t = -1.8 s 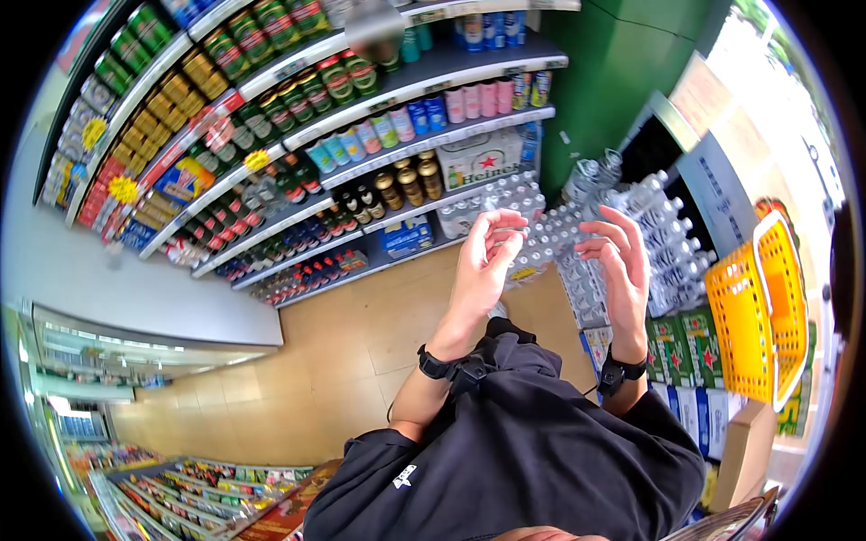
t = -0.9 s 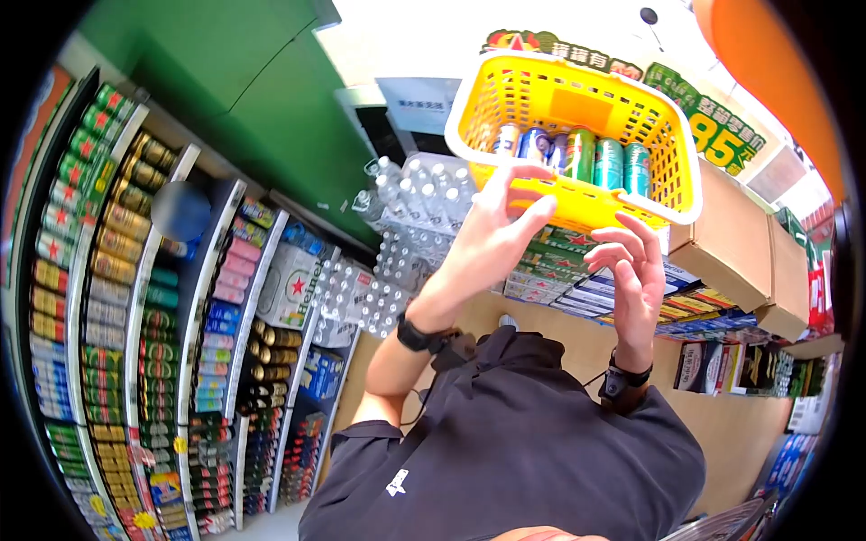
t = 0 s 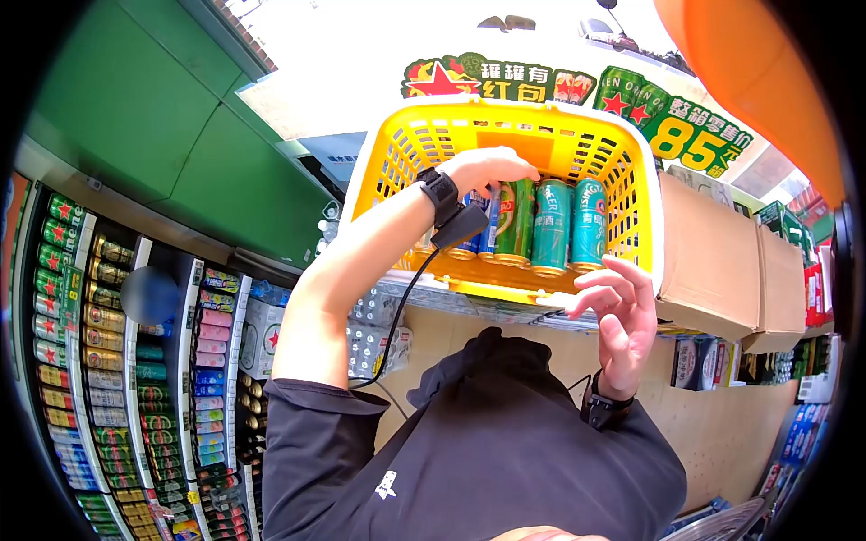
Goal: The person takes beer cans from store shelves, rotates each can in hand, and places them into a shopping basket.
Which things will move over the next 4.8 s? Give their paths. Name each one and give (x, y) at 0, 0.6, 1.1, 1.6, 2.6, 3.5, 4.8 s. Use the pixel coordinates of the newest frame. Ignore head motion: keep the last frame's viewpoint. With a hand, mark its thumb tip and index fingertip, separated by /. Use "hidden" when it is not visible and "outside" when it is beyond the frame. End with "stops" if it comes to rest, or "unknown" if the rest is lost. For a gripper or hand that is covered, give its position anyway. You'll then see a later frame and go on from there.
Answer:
green Tsingtao beer can with red top: (516, 220) (517, 223) (522, 192) (480, 204) (237, 506) (237, 531) (157, 405)
left hand: (543, 177)/(525, 176) (540, 195)/(519, 196) (543, 167)/(511, 151) (518, 171)/(453, 102) (220, 511)/(211, 477) (223, 539)/(219, 521) (161, 414)/(155, 417)
right hand: (606, 320)/(608, 257) (608, 318)/(609, 256) (598, 324)/(604, 258) (527, 295)/(575, 224) (264, 513)/(250, 471) (236, 533)/(230, 515) (165, 408)/(150, 396)

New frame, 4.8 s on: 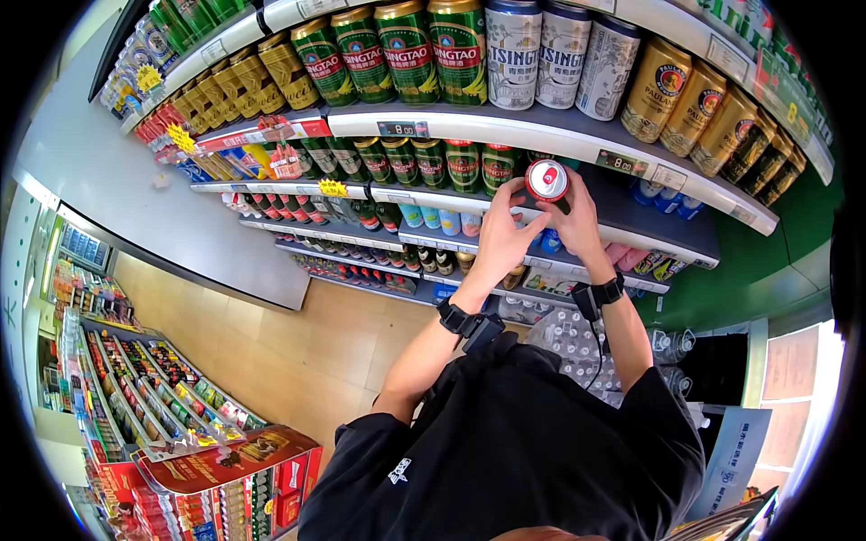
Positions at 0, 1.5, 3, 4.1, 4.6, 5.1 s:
green Tsingtao beer can with red top: (545, 185) (547, 159) stops
left hand: (549, 219)/(524, 182) (499, 263)/(514, 256) outside outside outside unknown
right hand: (541, 204)/(558, 167) (541, 278)/(552, 238) unknown

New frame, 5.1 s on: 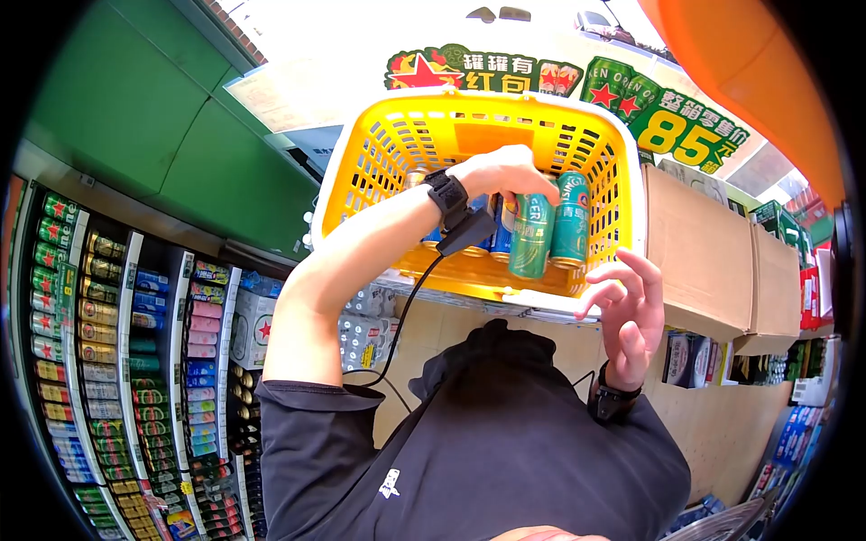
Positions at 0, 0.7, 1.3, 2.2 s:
teal Tsingtao beer can: (532, 230) (504, 161) (253, 379) (218, 508)
left hand: (562, 201)/(528, 193) (523, 133)/(477, 90) (217, 400)/(208, 344) (212, 511)/(202, 487)
right hand: (632, 330)/(620, 245) (519, 292)/(564, 213) (281, 414)/(279, 342) (232, 513)/(218, 484)

